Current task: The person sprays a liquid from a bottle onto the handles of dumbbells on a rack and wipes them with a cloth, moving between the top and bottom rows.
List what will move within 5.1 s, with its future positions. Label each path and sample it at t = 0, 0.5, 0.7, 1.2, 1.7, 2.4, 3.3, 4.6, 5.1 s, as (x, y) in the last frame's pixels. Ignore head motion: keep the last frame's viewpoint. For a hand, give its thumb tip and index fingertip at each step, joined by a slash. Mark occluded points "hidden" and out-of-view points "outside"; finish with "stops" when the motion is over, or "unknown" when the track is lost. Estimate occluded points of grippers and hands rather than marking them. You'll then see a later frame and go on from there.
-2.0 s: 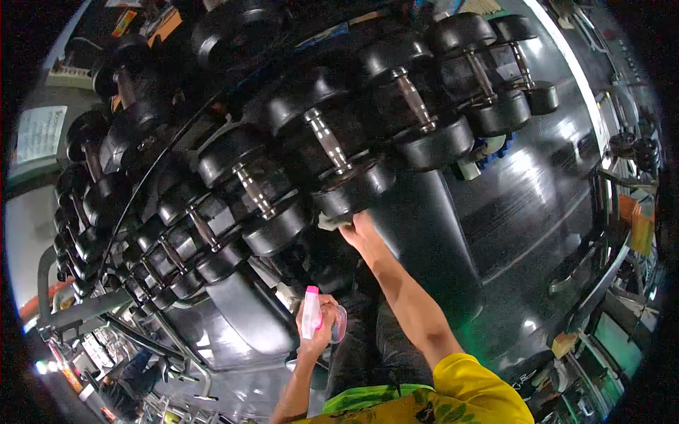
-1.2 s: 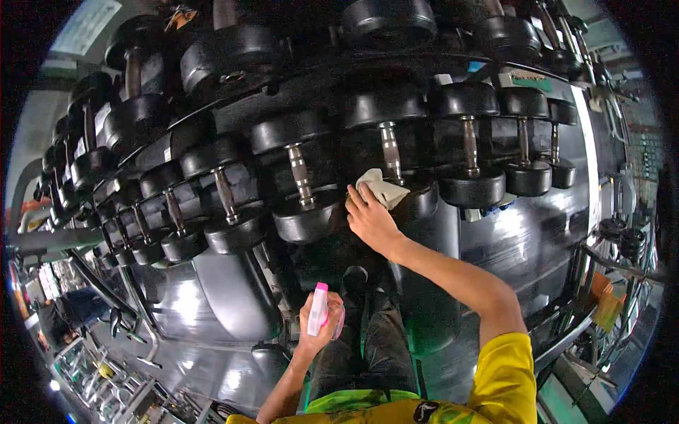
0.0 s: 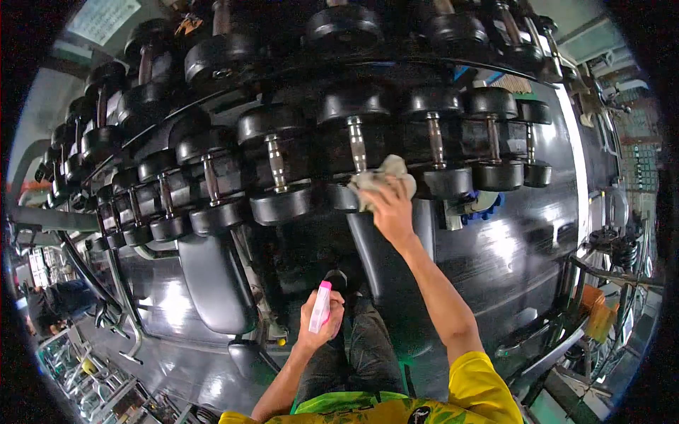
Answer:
spray bottle with pink nozzle: (321, 311) (343, 372) (345, 401) outside (335, 413) (289, 400) (513, 70) outside (455, 14)
beige cleaning cloth: (381, 181) (407, 284) (439, 327) (477, 367) (488, 367) (520, 380) (575, 105) (511, 5) outside
left hand: (339, 305)/(335, 299) (358, 367)/(355, 355) (361, 395)/(357, 384) outside/(373, 423) (374, 415)/(366, 397) (331, 403)/(326, 386) (528, 66)/(519, 59) outside (474, 16)/(459, 15)
right hand: (376, 202)/(365, 192) (433, 272)/(429, 257) (466, 325)/(446, 309) (512, 363)/(496, 348) (528, 358)/(523, 344) (557, 375)/(560, 353) (591, 99)/(578, 83) (527, 5)/(511, 3) outside

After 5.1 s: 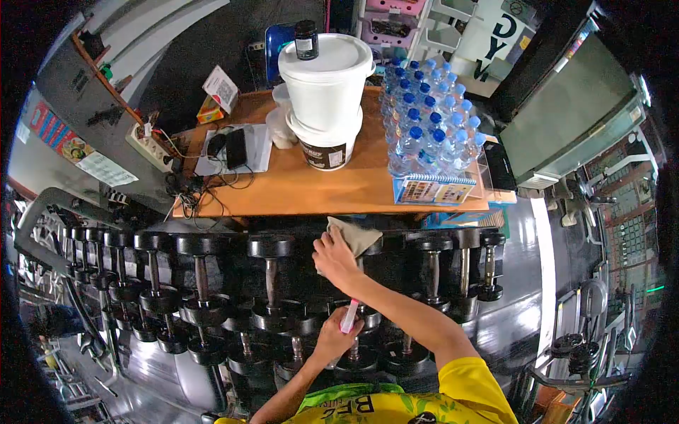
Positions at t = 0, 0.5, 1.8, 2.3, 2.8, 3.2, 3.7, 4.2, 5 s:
spray bottle with pink nozzle: (346, 322) (345, 322) (343, 325) (343, 324) (343, 324) (342, 338) (335, 348) (334, 349) (339, 341)
beige cleaning cloth: (354, 237) (357, 245) (326, 228) (333, 222) (376, 261) (376, 264) (323, 273) (364, 272) (394, 270)
left hand: (361, 324)/(353, 317) (359, 324)/(353, 321) (357, 324)/(352, 322) (358, 324)/(352, 322) (359, 323)/(354, 320) (359, 337)/(352, 321) (347, 342)/(345, 336) (350, 343)/(347, 337) (356, 336)/(351, 336)
right hand: (326, 259)/(322, 252) (369, 263)/(362, 246) (340, 229)/(337, 224) (346, 226)/(345, 221) (385, 279)/(385, 264) (384, 258)/(381, 253) (337, 261)/(334, 254) (383, 268)/(373, 261) (390, 286)/(394, 281)

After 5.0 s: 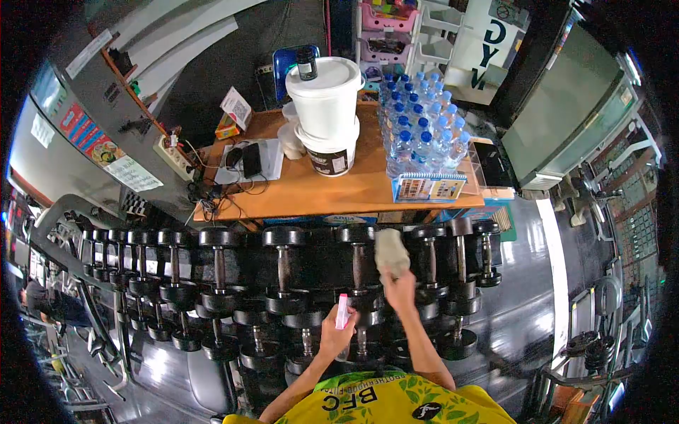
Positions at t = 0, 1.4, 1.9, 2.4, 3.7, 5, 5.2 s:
spray bottle with pink nozzle: (342, 319) (340, 334) (340, 333) (335, 352) (320, 369) (308, 387) (318, 383)
beige cleaning cloth: (390, 252) (387, 281) (375, 289) (424, 311) (382, 297) (337, 310) (385, 324)
left hand: (357, 313)/(353, 314) (346, 321)/(344, 318) (352, 324)/(348, 321) (352, 345)/(348, 347) (335, 365)/(332, 364) (323, 383)/(319, 381) (334, 384)/(326, 371)
right hand: (387, 267)/(391, 264) (402, 277)/(395, 271) (394, 289)/(387, 282) (441, 313)/(440, 306) (390, 319)/(386, 308) (364, 309)/(361, 302) (409, 330)/(400, 320)

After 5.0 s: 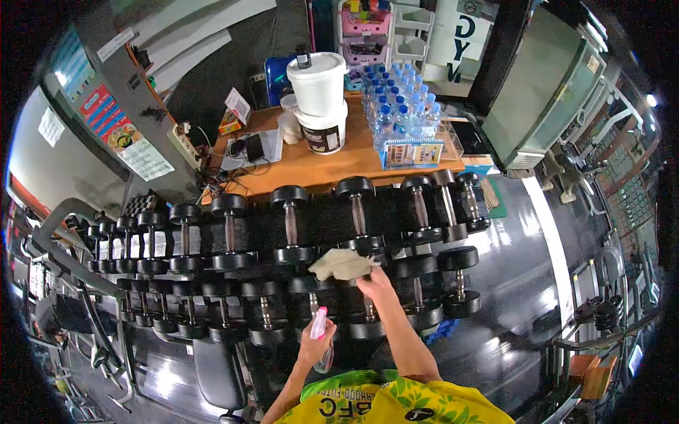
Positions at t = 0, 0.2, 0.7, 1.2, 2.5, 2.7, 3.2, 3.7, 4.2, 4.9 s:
spray bottle with pink nozzle: (320, 333) (330, 330) (347, 311) (354, 305) (338, 319) (331, 321) (332, 323) (334, 323) (344, 320) (348, 326)
beige cleaning cloth: (342, 265) (388, 260) (418, 291) (392, 275) (348, 278) hidden hidden hidden (354, 282) (380, 289)
left hand: (335, 327)/(331, 325) (346, 328)/(337, 317) (359, 308)/(355, 307) (365, 301)/(360, 303) (349, 316)/(345, 316) (342, 317)/(339, 317) (343, 320)/(340, 321) (345, 321)/(342, 322) (355, 318)/(352, 319) (356, 321)/(354, 320)
right hand: (367, 261)/(363, 255) (410, 262)/(401, 255) (434, 286)/(424, 280) (386, 285)/(383, 280) (363, 282)/(355, 277) (382, 267)/(381, 261) (385, 262)/(389, 265) (367, 257)/(368, 255) (368, 286)/(362, 282) (381, 289)/(378, 286)

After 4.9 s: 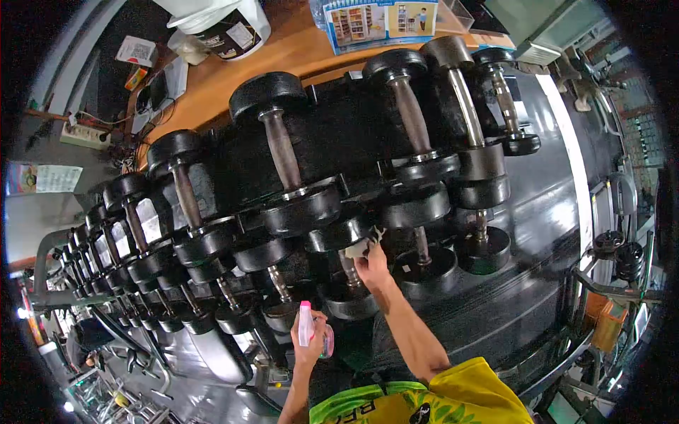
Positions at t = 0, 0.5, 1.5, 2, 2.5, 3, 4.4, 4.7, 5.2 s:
spray bottle with pink nozzle: (311, 329) (292, 345) (301, 351) (298, 349) (296, 353) (296, 350) (333, 332) (329, 339) (308, 349)
beige cleaning cloth: (362, 246) (301, 258) (332, 248) (371, 232) (316, 237) (327, 231) (398, 265) (344, 272) (310, 274)
left hand: (322, 319)/(320, 317) (303, 338)/(302, 335) (314, 345)/(310, 342) (311, 343)/(308, 340) (307, 347)/(306, 344) (308, 345)/(306, 342) (347, 324)/(341, 323) (342, 332)/(336, 330) (319, 341)/(316, 340)
right hand: (363, 245)/(358, 240) (323, 244)/(318, 241) (328, 271)/(334, 252) (364, 250)/(373, 234) (313, 249)/(301, 241) (354, 243)/(338, 234) (393, 271)/(396, 262) (348, 281)/(337, 273) (320, 279)/(318, 273)

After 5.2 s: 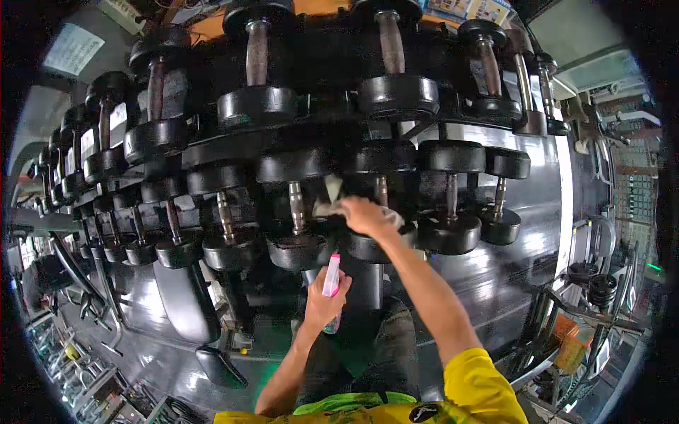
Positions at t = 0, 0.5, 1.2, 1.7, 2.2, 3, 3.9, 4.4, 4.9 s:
spray bottle with pink nozzle: (331, 288) (329, 292) (328, 296) (328, 300) (331, 301) (328, 299) (349, 307) (355, 324) (346, 327)
beige cleaning cloth: (337, 206) (360, 229) (396, 216) (368, 220) (418, 222) (346, 216) (426, 228) (408, 242) (407, 235)
left hand: (348, 279)/(341, 278) (346, 284)/(339, 282) (346, 289)/(338, 288) (346, 294)/(339, 293) (349, 294)/(341, 293) (346, 295)/(338, 293) (364, 301)/(358, 299) (368, 316)/(363, 312) (359, 319)/(355, 316)
right hand: (350, 211)/(346, 207) (379, 228)/(373, 225) (400, 218)/(396, 220) (340, 226)/(347, 224) (420, 213)/(417, 210) (373, 222)/(370, 221) (436, 238)/(434, 228) (416, 250)/(427, 231) (411, 251)/(413, 230)

